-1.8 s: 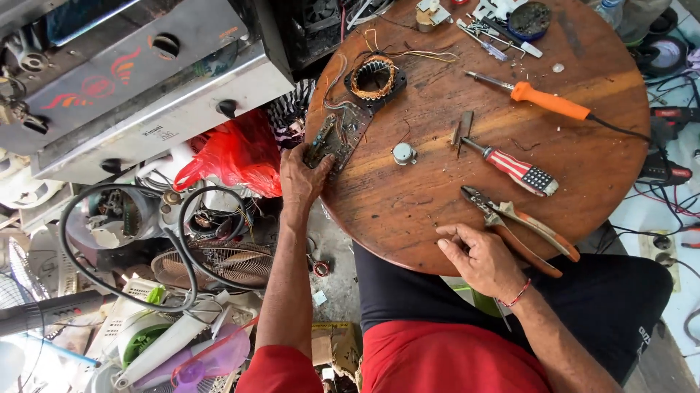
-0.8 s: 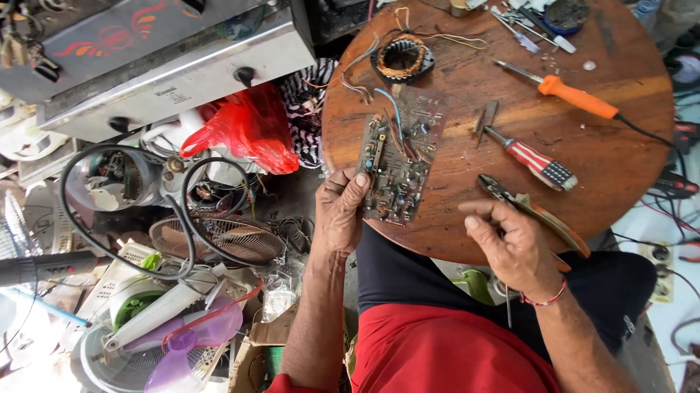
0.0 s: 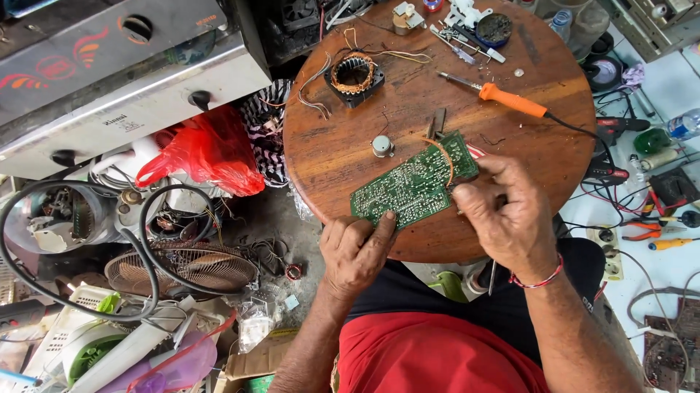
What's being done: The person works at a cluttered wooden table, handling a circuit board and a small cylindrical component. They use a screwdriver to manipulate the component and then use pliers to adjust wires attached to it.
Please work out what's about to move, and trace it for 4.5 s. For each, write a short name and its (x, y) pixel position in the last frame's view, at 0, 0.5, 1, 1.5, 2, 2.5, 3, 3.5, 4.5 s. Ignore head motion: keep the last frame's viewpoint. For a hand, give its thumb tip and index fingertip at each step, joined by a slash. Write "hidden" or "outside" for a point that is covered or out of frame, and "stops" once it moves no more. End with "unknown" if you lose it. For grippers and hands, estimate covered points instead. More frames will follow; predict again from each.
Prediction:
circuit board with wires: (413, 183) (427, 189) (413, 185) (417, 164) (410, 166) (402, 175) (366, 182) (385, 212) (390, 206)
thin dark-handled screwdriver: (493, 271) hidden hidden hidden (547, 221) (547, 162) (530, 165) (513, 169) (513, 169)
American flag screwdriver: (475, 152) (475, 152) (475, 152) (475, 152) (475, 152) (475, 152) (475, 152) (475, 152) (432, 139)
small flat metal strip: (439, 121) (439, 121) (439, 121) (439, 121) (439, 121) (439, 121) (439, 121) (439, 121) (417, 125)
left hand: (393, 219)/(391, 215) (398, 221)/(391, 206) (402, 205)/(392, 192) (375, 189)/(383, 178) (346, 188)/(372, 180) (358, 191)/(352, 203) (340, 188)/(339, 183) (354, 212)/(359, 206) (355, 201)/(349, 197)
right hand: (459, 193)/(473, 168) (468, 197)/(465, 186) (486, 209)/(494, 204) (461, 222)/(463, 215) (579, 178)/(591, 138) (584, 167)/(595, 151) (532, 169)/(528, 159) (478, 239)/(495, 200) (438, 147)/(437, 136)

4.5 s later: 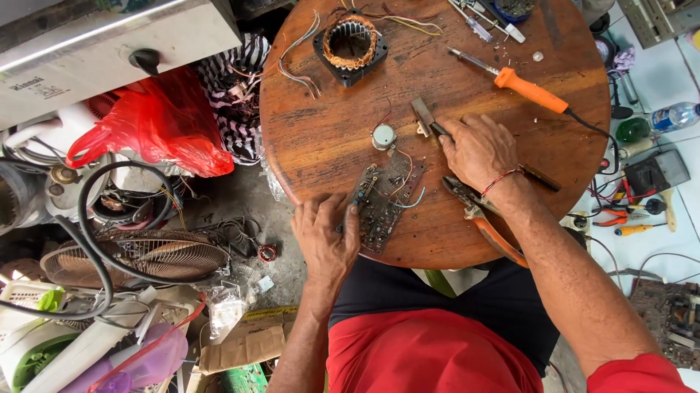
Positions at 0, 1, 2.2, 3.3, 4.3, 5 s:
small cylindrical metal motor: (383, 136) (383, 136) (383, 136) (389, 190) (487, 241) (499, 241)
American flag screwdriver: (440, 130) hidden (490, 167) stops
small flat metal strip: (422, 112) (417, 99) hidden hidden hidden hidden
left hand: (353, 205)/(345, 199) (319, 223)/(316, 213) (267, 254)/(255, 252) (371, 194)/(390, 163) (463, 241)/(463, 210) (485, 254)/(473, 212)
right hand: (443, 139)/(441, 125) (423, 124)/(433, 112) (444, 282)/(435, 259) (480, 309)/(468, 286) (513, 254)/(517, 241) (521, 252)/(523, 242)

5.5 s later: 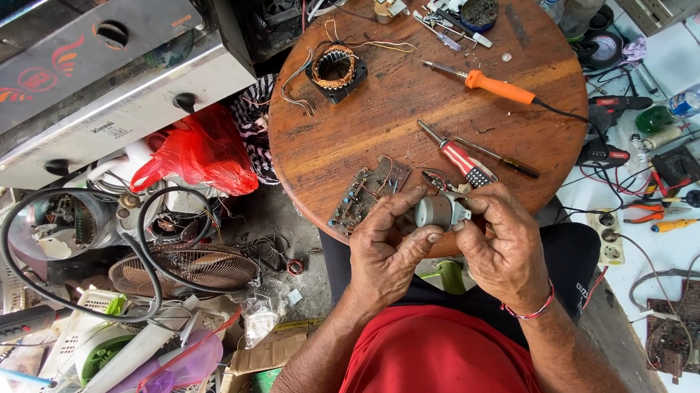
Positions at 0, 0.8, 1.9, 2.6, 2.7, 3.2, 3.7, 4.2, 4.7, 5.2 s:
small cylindrical metal motor: (440, 212) (448, 217) (437, 223) (437, 221) (435, 218) (435, 223) (436, 226) stops
left hand: (436, 233)/(410, 191) (451, 241)/(424, 193) (426, 248)/(417, 210) (429, 243)/(410, 206) (415, 242)/(410, 204) (431, 247)/(414, 210) (429, 246)/(414, 209) (419, 250)/(403, 212) (429, 249)/(415, 213) (424, 248)/(415, 212)
right hand: (454, 212)/(458, 205) (461, 222)/(464, 212) (457, 230)/(449, 216) (450, 223)/(450, 216) (448, 222)/(447, 214) (448, 225)/(448, 224) (448, 224)/(447, 225) (449, 227)/(451, 224) (448, 226)/(448, 226) (448, 230)/(454, 228)

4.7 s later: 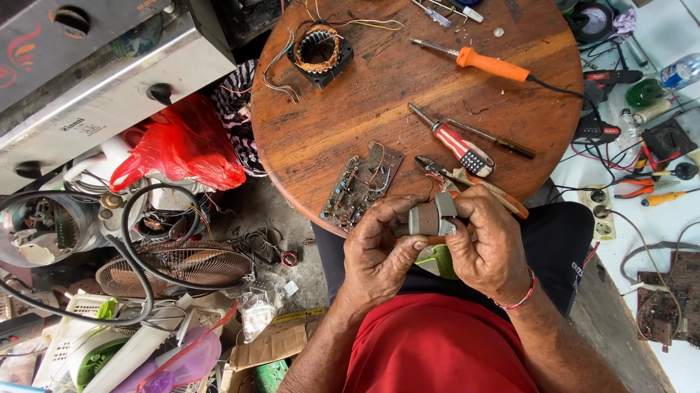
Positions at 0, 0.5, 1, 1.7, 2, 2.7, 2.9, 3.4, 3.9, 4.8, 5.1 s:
small cylindrical metal motor: (431, 217) (429, 219) (429, 218) (424, 215) (418, 213) (410, 212) (408, 212) (407, 213) (380, 208) (360, 215) (360, 209)
left hand: (426, 239)/(410, 203) (421, 238)/(409, 201) (421, 238)/(410, 201) (420, 234)/(408, 198) (418, 227)/(405, 191) (408, 215)/(404, 200) (406, 221)/(398, 187) (409, 210)/(406, 193) (361, 217)/(369, 189) (359, 218)/(367, 196) (357, 214)/(363, 184)
right hand: (445, 215)/(445, 215) (445, 219)/(451, 217) (445, 217)/(450, 213) (450, 220)/(444, 209) (439, 219)/(440, 212) (428, 221)/(431, 207) (426, 221)/(431, 207) (427, 222)/(429, 210) (500, 174)/(502, 156) (474, 202)/(475, 181) (457, 225)/(474, 190)

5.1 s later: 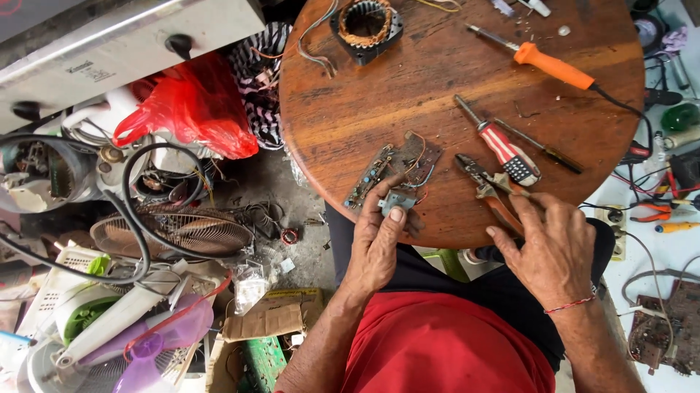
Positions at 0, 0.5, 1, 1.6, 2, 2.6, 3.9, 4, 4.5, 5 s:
small cylindrical metal motor: (398, 204) (395, 194) (398, 204) (399, 205) (377, 194) (432, 219) (445, 218) (443, 216) (439, 221) (439, 225)
orange-handled pliers: (498, 191) (489, 214) (463, 248) (461, 250) (496, 207) (482, 181) stops
left hand: (398, 210)/(402, 177) (402, 215)/(388, 186) (408, 220)/(386, 202) (408, 222)/(390, 204) (391, 213)/(362, 193) (447, 243)/(439, 186) (445, 242)/(431, 203) (441, 236)/(433, 198) (438, 242)/(425, 203) (440, 246)/(427, 211)
right hand: (489, 232)/(514, 198) (489, 249)/(514, 212) (470, 293)/(497, 248) (472, 294)/(499, 247) (492, 243)/(522, 210) (454, 227)/(447, 215) (465, 222)/(471, 224) (464, 224)/(468, 215) (464, 222)/(467, 225) (461, 224)/(460, 220)

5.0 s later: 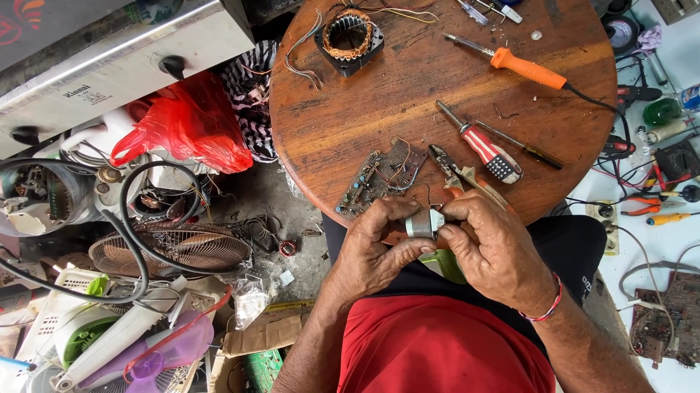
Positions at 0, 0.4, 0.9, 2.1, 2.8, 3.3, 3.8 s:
small cylindrical metal motor: (423, 224) (424, 225) (426, 228) (407, 201) (407, 211) (411, 213) (405, 198)
left hand: (425, 244)/(411, 210) (425, 245)/(412, 208) (430, 249)/(417, 213) (386, 213)/(401, 182) (391, 219)/(412, 183) (392, 221)/(411, 187) (408, 223)/(397, 183)
right hand: (443, 221)/(443, 217) (440, 225)/(442, 219) (444, 229)/(441, 222) (456, 233)/(458, 221) (435, 247)/(429, 232) (431, 245)/(428, 233) (431, 235)/(427, 215)

